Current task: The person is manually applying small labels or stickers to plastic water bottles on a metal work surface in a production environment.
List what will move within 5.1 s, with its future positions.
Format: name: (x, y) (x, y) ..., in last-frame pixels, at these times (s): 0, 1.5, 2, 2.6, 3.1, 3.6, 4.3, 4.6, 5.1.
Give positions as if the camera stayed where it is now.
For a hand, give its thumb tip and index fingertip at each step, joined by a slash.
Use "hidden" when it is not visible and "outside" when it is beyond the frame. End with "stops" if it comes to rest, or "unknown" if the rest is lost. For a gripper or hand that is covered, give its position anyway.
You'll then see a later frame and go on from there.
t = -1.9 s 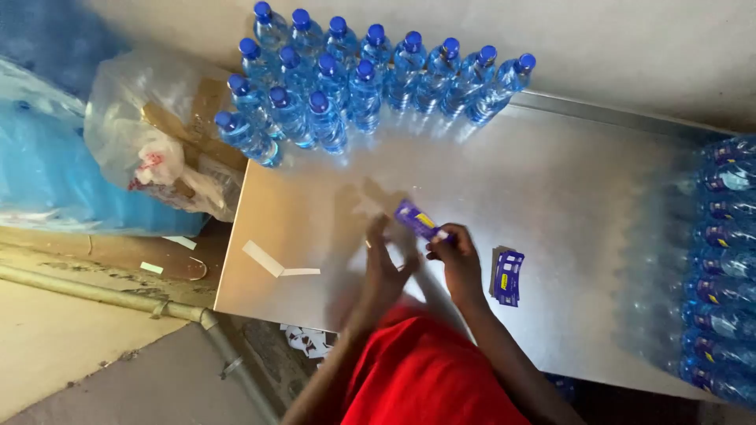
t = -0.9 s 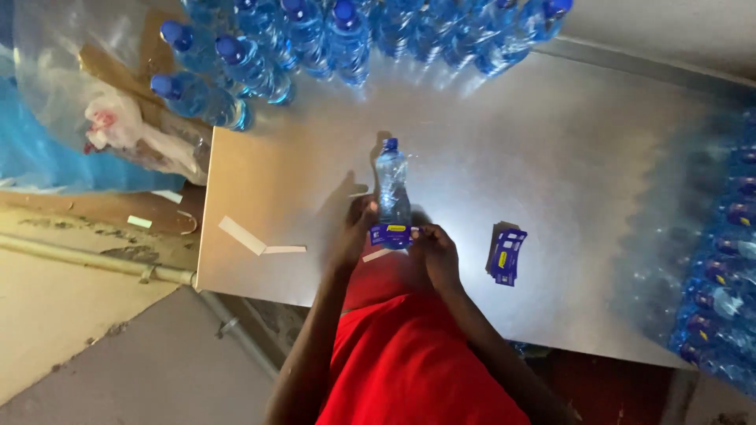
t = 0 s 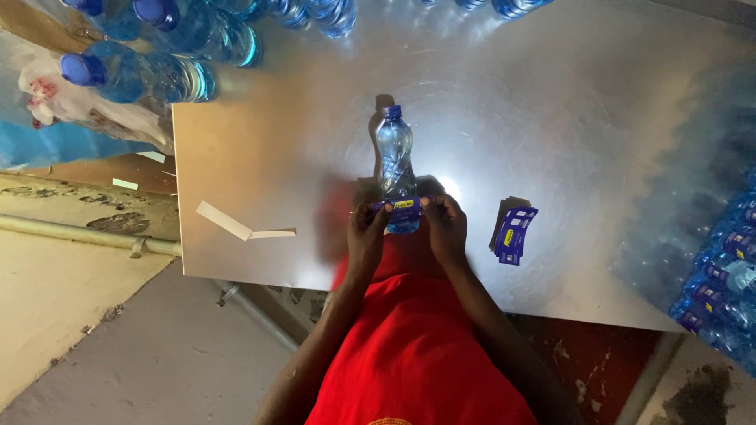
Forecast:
clear water bottle with blue cap: (397, 169) (477, 217) (748, 154) outside stops
purple and yellow label: (402, 208) (441, 255) (684, 149) outside stops
purple and yellow label: hidden hidden hidden hidden (506, 233) (531, 287) (513, 359) (464, 348) (404, 376)
left hand: (395, 201)/(391, 216) (428, 233)/(433, 196) (398, 217)/(399, 203) (392, 210)/(393, 205) (404, 212)/(402, 201) (500, 262)/(509, 260) (522, 374)/(517, 350) (434, 330)/(429, 333) (397, 372)/(408, 365)
right hand: (421, 196)/(424, 208) (439, 208)/(439, 194) (719, 124)/(749, 151) (750, 100)/outside (511, 225)/(517, 232) (551, 292)/(555, 281) (512, 371)/(506, 363) (477, 362)/(472, 365) (425, 367)/(416, 361)

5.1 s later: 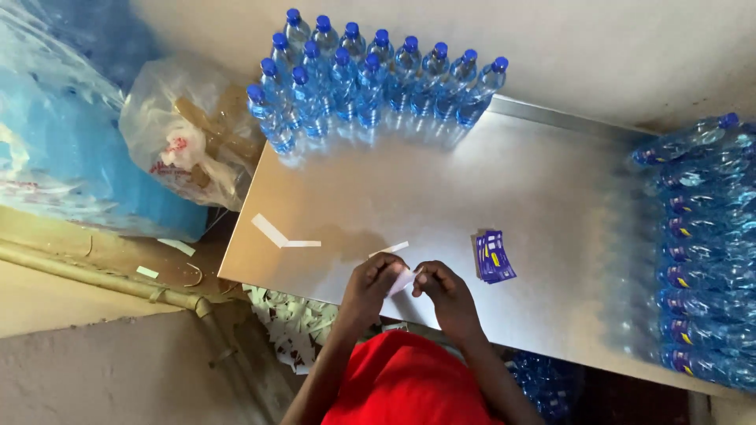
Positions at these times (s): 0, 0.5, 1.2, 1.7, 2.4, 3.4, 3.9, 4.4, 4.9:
clear water bottle with blue cap: (273, 122) (273, 122) (273, 122) (321, 174) (388, 190) (392, 182) (386, 188) (386, 192) (391, 200)
purple and yellow label: (404, 281) (399, 249) (403, 180) (401, 215) (390, 218) (395, 211) (390, 219) (394, 225) (398, 231)
left hand: (399, 262)/(407, 265) (382, 229)/(387, 232) (363, 192)/(337, 171) (330, 171)/(317, 171) (379, 217)/(377, 221) (388, 210)/(385, 218) (378, 209)/(378, 216) (381, 217)/(377, 221) (376, 227)/(392, 230)
right hand: (420, 274)/(413, 276) (438, 245)/(426, 246) (413, 192)/(419, 189) (413, 222)/(415, 218) (401, 214)/(399, 225) (409, 209)/(410, 220) (407, 212)/(401, 222) (407, 220)/(401, 224) (405, 224)/(395, 229)

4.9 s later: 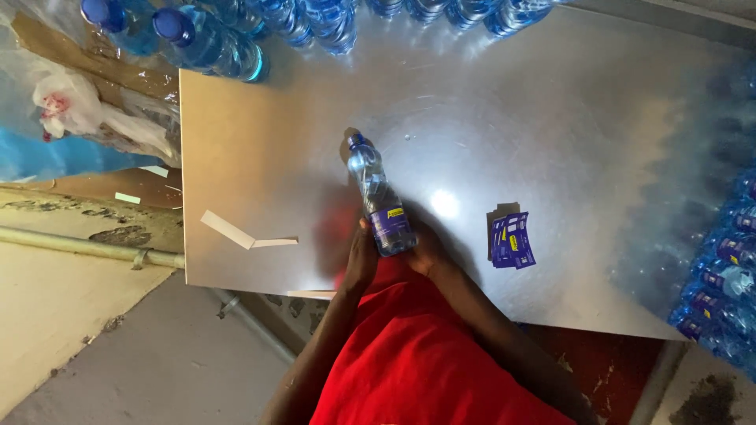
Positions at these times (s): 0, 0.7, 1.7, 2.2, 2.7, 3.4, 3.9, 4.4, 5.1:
clear water bottle with blue cap: (378, 192) (564, 183) outside stops
purple and yellow label: (391, 222) (520, 192) outside stops
purple and yellow label: hidden hidden hidden (514, 246) (522, 293) (499, 296) (484, 308) (462, 315) (427, 321)
left hand: (362, 222)/(384, 212) (434, 250)/(436, 199) (311, 321)/(303, 319) (350, 286)/(340, 271) (527, 295)/(541, 268) (509, 318)/(512, 293) (481, 313)/(475, 293) (455, 318)/(451, 308) (402, 353)/(393, 297)
right hand: (400, 208)/(387, 208) (526, 176)/(552, 208) (665, 138)/(664, 143) (522, 234)/(527, 225) (536, 286)/(525, 283) (497, 294)/(498, 303) (487, 311)/(483, 321) (471, 321)/(467, 333) (445, 326)/(446, 333)

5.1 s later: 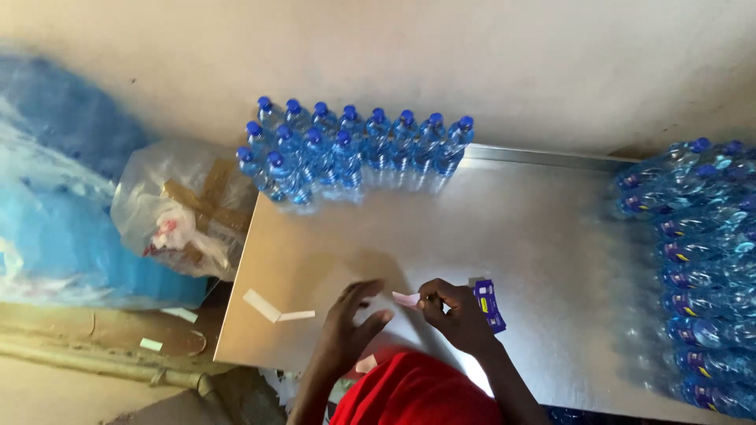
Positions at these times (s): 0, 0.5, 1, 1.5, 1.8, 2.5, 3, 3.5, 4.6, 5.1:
clear water bottle with blue cap: (289, 181) (289, 181) (289, 181) (289, 181) (288, 175) (371, 252) (375, 240) (373, 238) (371, 244) (379, 255)
purple and yellow label: (408, 300) (408, 297) (263, 255) (391, 242) (408, 268) (373, 264) (371, 239) (372, 237) (371, 250) (384, 265)
left hand: (389, 312)/(383, 285) (406, 291)/(407, 299) (253, 272)/(260, 274) (369, 266)/(344, 241) (304, 178)/(274, 179) (367, 253)/(367, 268) (373, 277)/(371, 282) (377, 272)/(372, 284) (368, 282)/(370, 288) (370, 284)/(374, 286)
right hand: (421, 304)/(423, 308) (418, 292)/(417, 290) (376, 334)/(375, 332) (409, 264)/(414, 257) (435, 281)/(436, 277) (395, 284)/(394, 288) (390, 265)/(394, 277) (398, 269)/(400, 279) (391, 263)/(389, 272) (407, 291)/(398, 295)

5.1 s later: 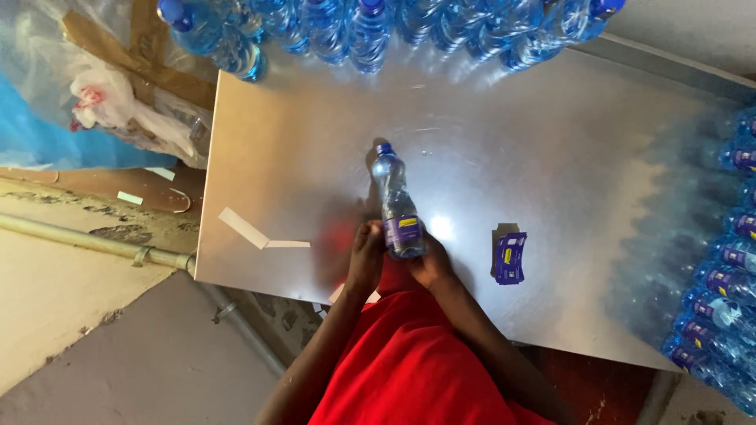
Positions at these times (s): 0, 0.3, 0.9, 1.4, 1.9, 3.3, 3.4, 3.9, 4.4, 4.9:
clear water bottle with blue cap: (397, 201) (399, 203) (427, 220) (642, 236) outside outside stops
purple and yellow label: (404, 228) (409, 228) (426, 253) (590, 212) (712, 197) (723, 195) stops
purple and yellow label: hidden hidden hidden hidden hidden (517, 288) (516, 298) (483, 294) (458, 272) (419, 325)
left hand: (379, 225)/(382, 225) (400, 210)/(389, 198) (442, 276)/(417, 205) (442, 258)/(455, 229) (352, 309)/(348, 291) (504, 283)/(522, 272) (516, 307)/(531, 299) (492, 308)/(481, 291) (406, 255)/(393, 256) (420, 310)/(418, 306)
right hand: (418, 223)/(407, 224) (416, 227)/(403, 228) (443, 228)/(431, 223) (633, 229)/(614, 245) (746, 186)/outside (532, 289)/(525, 281) (510, 293)/(509, 271) (481, 294)/(476, 291) (475, 286)/(475, 289) (436, 325)/(414, 308)

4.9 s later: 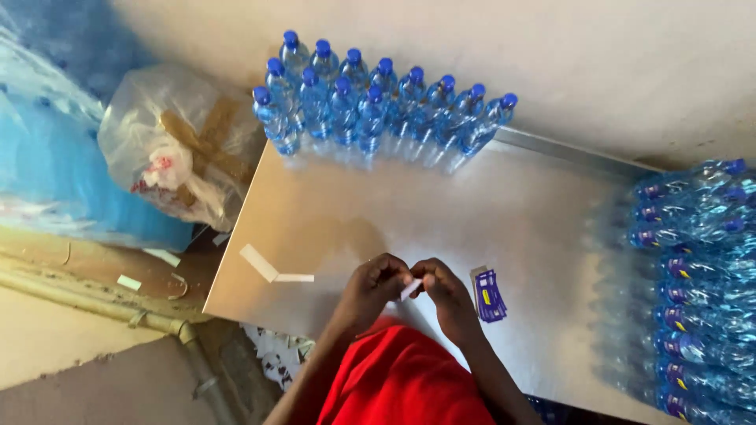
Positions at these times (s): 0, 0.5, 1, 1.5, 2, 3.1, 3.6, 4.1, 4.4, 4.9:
clear water bottle with blue cap: (371, 122) (371, 122) (371, 122) (374, 117) (399, 217) (406, 225) (405, 230) (398, 232) (397, 233) (405, 241)
purple and yellow label: (411, 287) (354, 244) (402, 222) (444, 252) (413, 260) (409, 252) (407, 257) (400, 259) (397, 259) (412, 266)
left hand: (411, 278)/(410, 276) (321, 238)/(325, 239) (404, 250)/(399, 238) (389, 132)/(357, 116) (415, 222)/(393, 225) (408, 239)/(400, 254) (403, 248)/(396, 259) (391, 248)/(389, 253) (390, 247)/(385, 255) (410, 240)/(401, 232)
right hand: (424, 271)/(407, 275) (421, 257)/(418, 257) (403, 239)/(404, 234) (448, 257)/(457, 259) (429, 258)/(428, 262) (424, 252)/(424, 262) (419, 251)/(418, 261) (419, 245)/(412, 253) (414, 245)/(406, 257) (412, 272)/(400, 272)

